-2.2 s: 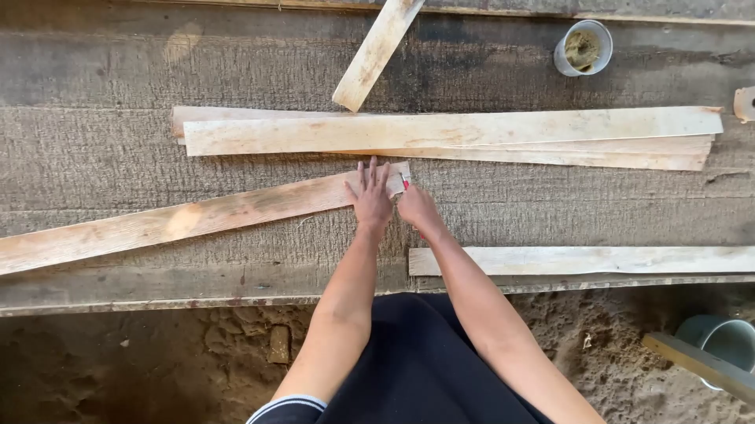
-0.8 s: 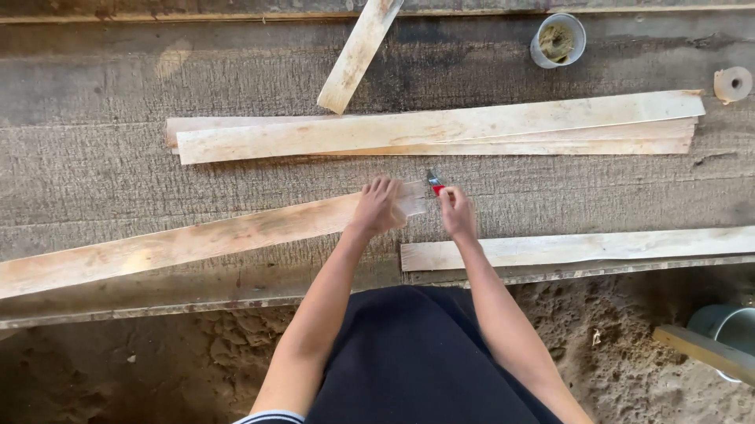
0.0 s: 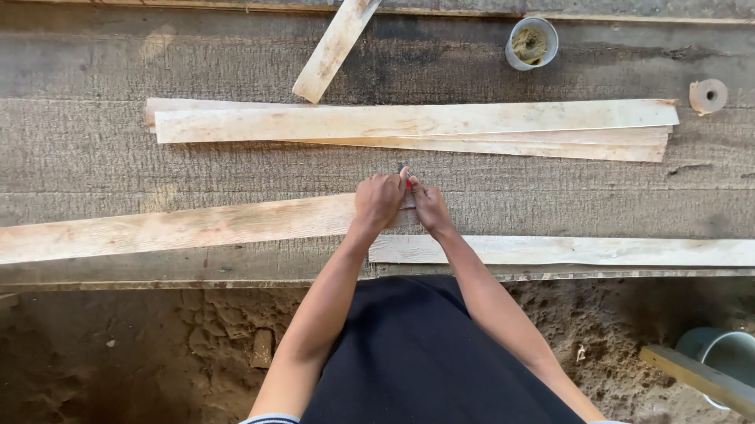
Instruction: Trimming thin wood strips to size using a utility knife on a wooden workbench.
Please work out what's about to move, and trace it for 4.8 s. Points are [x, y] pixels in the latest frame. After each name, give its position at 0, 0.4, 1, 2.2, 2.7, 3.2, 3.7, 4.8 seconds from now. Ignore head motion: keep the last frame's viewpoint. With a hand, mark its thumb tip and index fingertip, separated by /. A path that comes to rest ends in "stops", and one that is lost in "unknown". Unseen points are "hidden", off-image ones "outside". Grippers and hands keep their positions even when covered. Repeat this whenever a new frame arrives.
red utility knife: [409, 185] [410, 180] hidden [414, 185] [418, 192] [423, 200] [406, 172] [417, 205]
long pinkish wood strip: [189, 227] [183, 225] [184, 222] stops
left hand: [411, 173]/[397, 196] [410, 169]/[396, 191] [407, 167]/[395, 186] [401, 153]/[389, 176] [400, 158]/[393, 166] [397, 154]/[392, 164] [406, 159]/[395, 167] [388, 153]/[378, 157]
right hand: [409, 178]/[409, 210] [408, 183]/[404, 190] [409, 182]/[403, 187] [409, 185]/[402, 190] [406, 158]/[383, 174] [394, 155]/[374, 176] [398, 153]/[390, 178] [397, 171]/[396, 171]

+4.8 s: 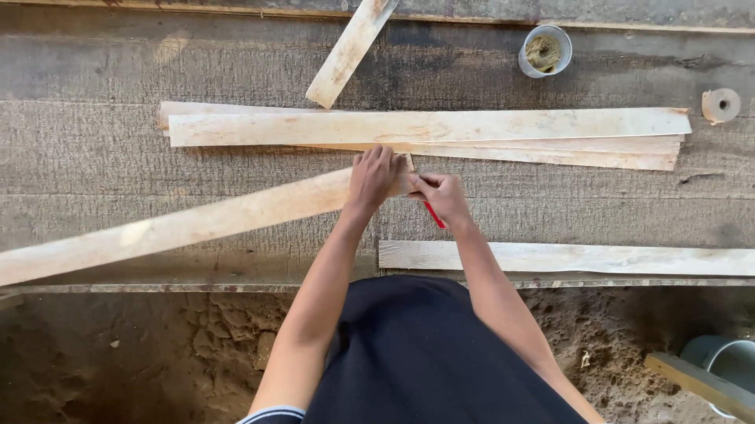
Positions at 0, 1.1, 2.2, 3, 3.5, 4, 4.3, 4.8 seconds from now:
red utility knife: [432, 211] [417, 181] [413, 177] [404, 195] [402, 197] [402, 198] [402, 200] [402, 214]
left hand: [403, 158]/[391, 162] [400, 155]/[389, 178] [380, 209]/[372, 167] [362, 207]/[383, 184] [367, 205]/[384, 184] [372, 205]/[384, 184] [368, 203]/[383, 182] [365, 201]/[384, 183]
right hand: [412, 177]/[411, 177] [421, 181]/[414, 197] [399, 189]/[406, 185] [397, 207]/[402, 210] [395, 208]/[400, 212] [397, 211]/[402, 211] [397, 213]/[401, 214] [399, 230]/[404, 226]

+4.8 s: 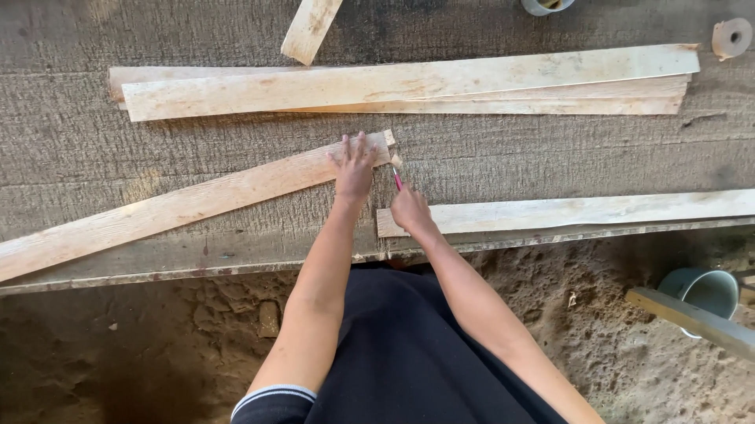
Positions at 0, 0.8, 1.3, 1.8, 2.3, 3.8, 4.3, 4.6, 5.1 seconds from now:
red utility knife: [398, 181] [394, 149] [392, 148] [395, 157] [435, 170] [456, 168] stops
long pinkish wood strip: [177, 206] [174, 211] [172, 210] [174, 210] [172, 209] [164, 213] [164, 214] [162, 217] [170, 218]
small wood offcuts: hidden hidden hidden hidden [406, 152] [399, 162] [403, 155] outside hidden
left hand: [358, 171]/[376, 149] [363, 167]/[373, 145] [370, 168]/[372, 145] [372, 169]/[372, 145] [373, 166]/[371, 140] [374, 179]/[373, 149] [375, 185]/[374, 148] [380, 192]/[380, 175] [389, 245]/[385, 209]
right hand: [397, 200]/[401, 195] [391, 162]/[397, 166] [389, 162]/[396, 165] [391, 172]/[396, 175] [432, 181]/[436, 180] [399, 166]/[400, 158] [403, 159]/[407, 152] [476, 21]/[484, 24] [430, 236]/[424, 201]

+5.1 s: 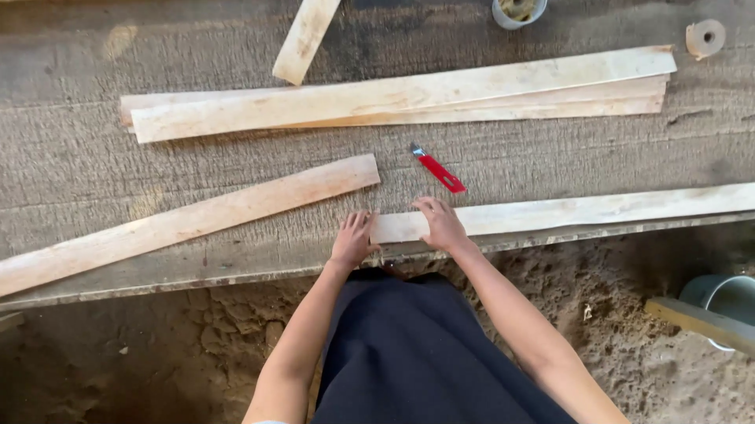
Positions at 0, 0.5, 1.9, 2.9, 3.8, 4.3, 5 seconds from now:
long pinkish wood strip: [165, 227] [165, 227] [162, 230] [143, 268] [72, 288] [89, 293] [87, 298]
long whitish wood strip: [578, 211] [581, 219] [572, 219] [572, 219] [548, 254] [522, 257] [522, 257]
left hand: [379, 249]/[374, 214] [376, 258]/[378, 229] [300, 213]/[287, 177] [321, 254]/[315, 221] [237, 279]/[228, 245] [288, 263]/[283, 251] [314, 283]/[307, 240]
right hand: [420, 240]/[413, 205] [433, 251]/[423, 223] [411, 225]/[408, 213] [402, 212]/[401, 216] [362, 265]/[360, 254] [342, 275]/[359, 246] [348, 239]/[351, 235]

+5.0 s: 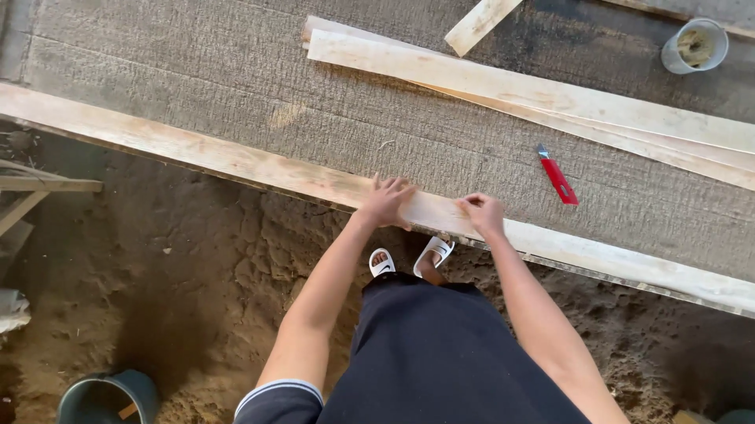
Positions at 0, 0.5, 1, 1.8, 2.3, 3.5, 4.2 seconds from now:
long pinkish wood strip: [236, 159] [258, 162] [266, 164] [266, 164] [264, 165] [321, 172] [321, 172]
long whitish wood strip: [637, 267] [637, 267] [671, 269] [672, 270] [672, 271] [691, 277] [691, 277]
left hand: [411, 231]/[418, 191] [399, 228]/[408, 193] [401, 221]/[406, 195] [395, 214]/[406, 193] [392, 214]/[403, 192] [402, 207]/[398, 193] [460, 52]/[453, 27]
right hand: [457, 203]/[460, 201] [491, 211]/[488, 209] [475, 238]/[483, 215] [471, 232]/[468, 214] [469, 234]/[467, 211] [554, 182]/[566, 173] [551, 172]/[555, 174]

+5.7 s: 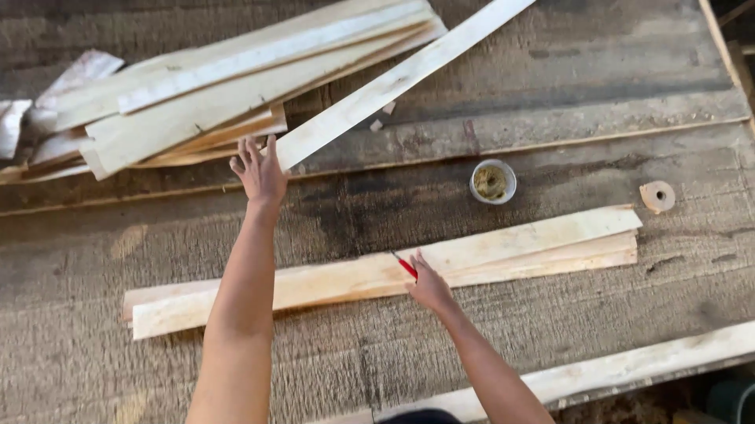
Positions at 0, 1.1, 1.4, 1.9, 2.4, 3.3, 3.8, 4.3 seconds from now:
red utility knife: [409, 269] [456, 366] [453, 372] [461, 368] [422, 377] [444, 374] [393, 386] [465, 357]
dark-stained wood strip: [407, 73] [369, 110] stops
long cream wood strip: [395, 267] [389, 297] [403, 312] [351, 333] [345, 338] [336, 334] [213, 372] [226, 365]
left hand: [287, 172]/[271, 138] [357, 338]/[357, 292] [358, 363]/[358, 311] [306, 373]/[311, 332] [301, 395]/[297, 349] [260, 372]/[264, 339] [126, 422]/[135, 363] [327, 358]/[323, 323]
right hand: [403, 290]/[410, 260] [443, 372]/[437, 368] [443, 378]/[438, 375] [448, 371]/[443, 367] [407, 383]/[406, 376] [438, 345]/[434, 345] [374, 379]/[375, 383] [447, 353]/[444, 351]

